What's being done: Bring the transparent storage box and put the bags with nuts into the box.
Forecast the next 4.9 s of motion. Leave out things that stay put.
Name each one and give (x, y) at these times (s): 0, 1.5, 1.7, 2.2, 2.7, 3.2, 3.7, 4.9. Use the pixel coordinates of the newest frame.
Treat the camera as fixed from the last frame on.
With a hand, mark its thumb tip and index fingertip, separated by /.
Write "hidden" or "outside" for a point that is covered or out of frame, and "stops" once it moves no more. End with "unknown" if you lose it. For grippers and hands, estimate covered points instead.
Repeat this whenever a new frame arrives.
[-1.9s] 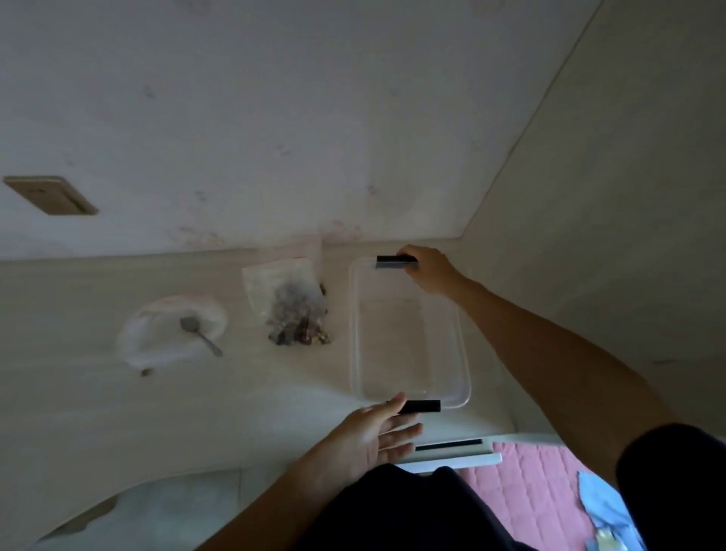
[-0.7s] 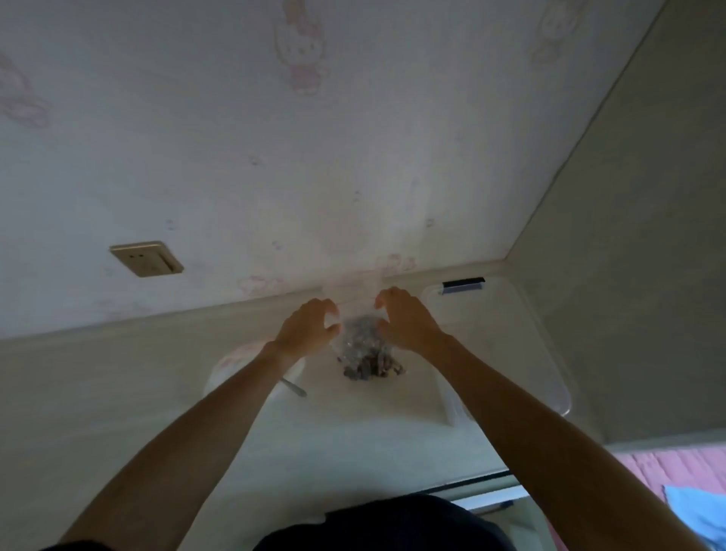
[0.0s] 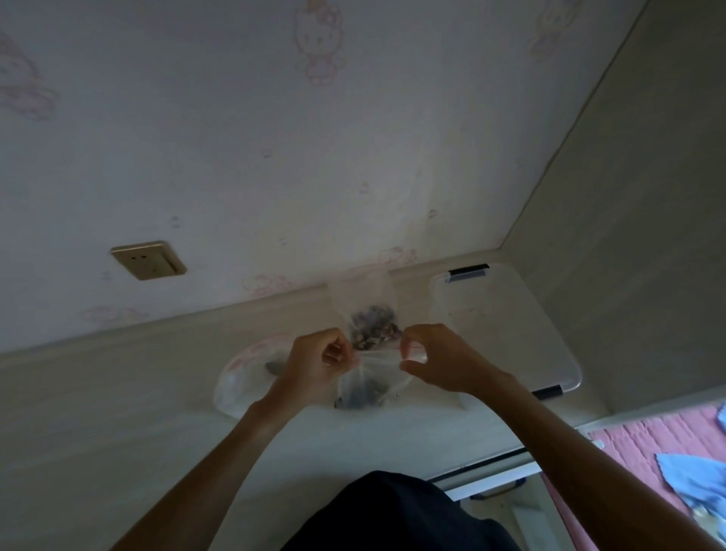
zip bag of nuts: (370, 379) (358, 392) (357, 391) (360, 387) (381, 398) (379, 389) stops
zip bag of nuts: (366, 311) (366, 311) (366, 311) (366, 311) (366, 311) (366, 311) (368, 310) (365, 340)
left hand: (358, 362)/(347, 360) (337, 367)/(340, 365) (335, 364)/(337, 364) (323, 367)/(328, 367) (342, 392)/(347, 399) (324, 341)/(332, 344) (340, 294)/(341, 302) (343, 325)/(346, 328)
right hand: (400, 363)/(404, 356) (344, 360)/(347, 362) (357, 358)/(359, 360) (401, 357)/(402, 358) (424, 375)/(418, 375) (396, 312)/(395, 315) (382, 288)/(400, 280) (369, 315)/(369, 318)

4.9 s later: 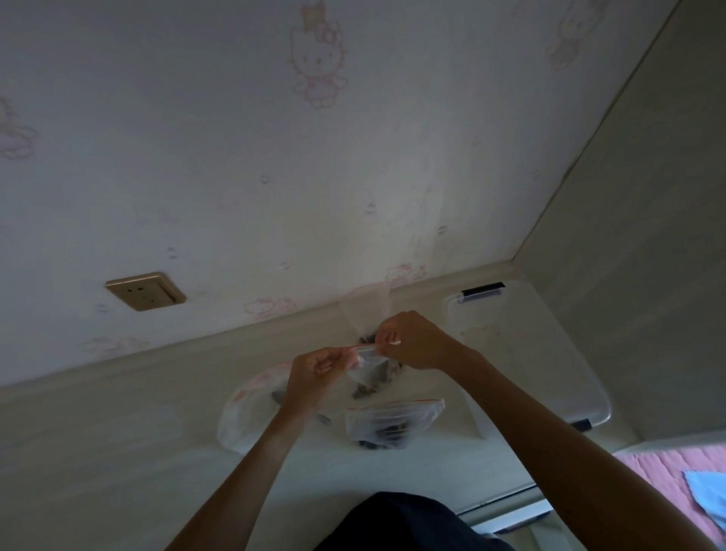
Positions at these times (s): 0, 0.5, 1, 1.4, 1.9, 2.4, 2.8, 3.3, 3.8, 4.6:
zip bag of nuts: (375, 370) (373, 374) (372, 373) (374, 370) (384, 369) (396, 378) stops
zip bag of nuts: (368, 312) (368, 312) (368, 312) (368, 312) (368, 312) (368, 312) (368, 312) (375, 310) (385, 304) (378, 322)
left hand: (351, 356)/(354, 359) (357, 358)/(359, 355) (360, 353)/(359, 353) (355, 353)/(357, 352) (350, 357)/(353, 358) (335, 364)/(346, 363) (329, 319)/(340, 329) (361, 306)/(367, 310) (359, 310)/(360, 312) (363, 326)/(366, 320)
right hand: (379, 346)/(379, 348) (366, 352)/(366, 351) (363, 348)/(363, 349) (387, 343)/(387, 346) (422, 347)/(429, 352) (419, 347)/(425, 352) (385, 294)/(391, 304) (379, 306)/(399, 301) (405, 311)/(428, 313) (378, 318)/(376, 319)

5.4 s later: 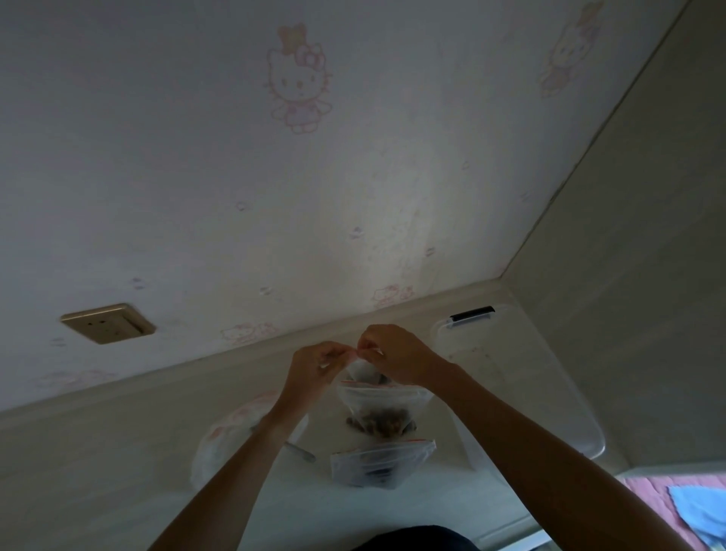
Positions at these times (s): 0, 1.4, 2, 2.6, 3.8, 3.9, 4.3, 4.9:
zip bag of nuts: (381, 464) (381, 464) (381, 464) (381, 464) (457, 401) (502, 377) (543, 375) (497, 420)
zip bag of nuts: (385, 410) (385, 410) (383, 415) (379, 430) hidden hidden hidden hidden
zip bag of nuts: (365, 368) (388, 372) (390, 401) (385, 428) hidden hidden hidden hidden
left hand: (350, 355)/(352, 354) (351, 361)/(351, 363) (364, 395)/(361, 388) (354, 416)/(363, 420) (439, 369)/(439, 350) (487, 343)/(484, 321) (506, 337)/(509, 329) (473, 369)/(467, 372)
right hand: (362, 347)/(363, 351) (425, 355)/(431, 364) (410, 406)/(407, 384) (413, 411)/(400, 416) (515, 355)/(507, 357) (560, 324)/(557, 321) (575, 318)/(575, 316) (497, 366)/(497, 373)

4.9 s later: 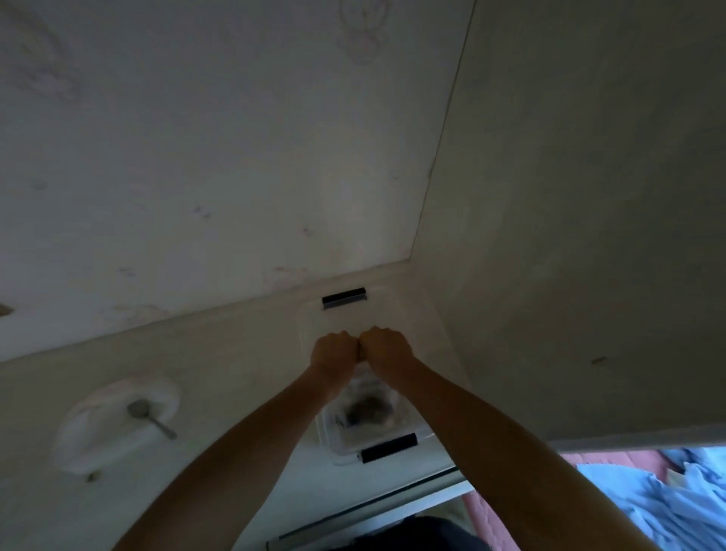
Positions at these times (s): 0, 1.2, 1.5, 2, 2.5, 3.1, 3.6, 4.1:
transparent storage box with black handles: (365, 375) (356, 387) (361, 453) outside outside outside hidden hidden
left hand: (346, 350)/(344, 353) (328, 309)/(322, 314) (314, 370)/(305, 379) (511, 539)/(500, 521) outside outside unknown
right hand: (370, 347)/(371, 354) (394, 441)/(400, 441) (431, 499)/(427, 508) outside outside outside unknown

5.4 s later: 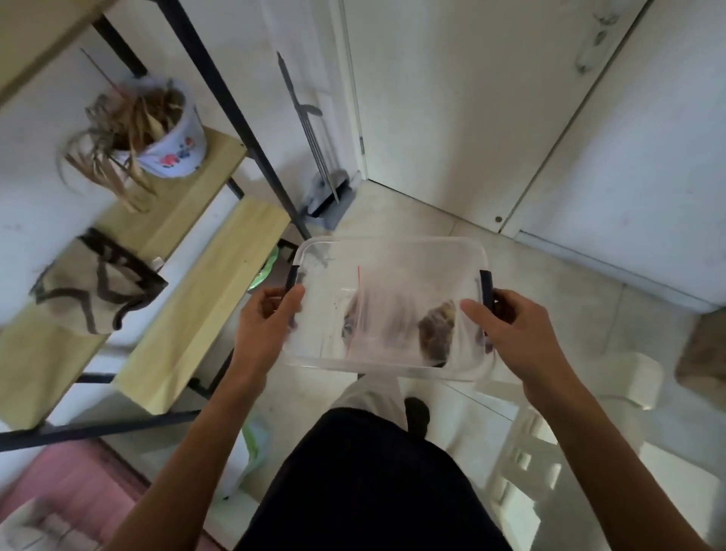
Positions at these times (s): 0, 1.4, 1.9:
transparent storage box with black handles: (389, 308) outside outside
left hand: (299, 283)/(297, 290) outside outside
right hand: (464, 298)/(470, 298) outside outside

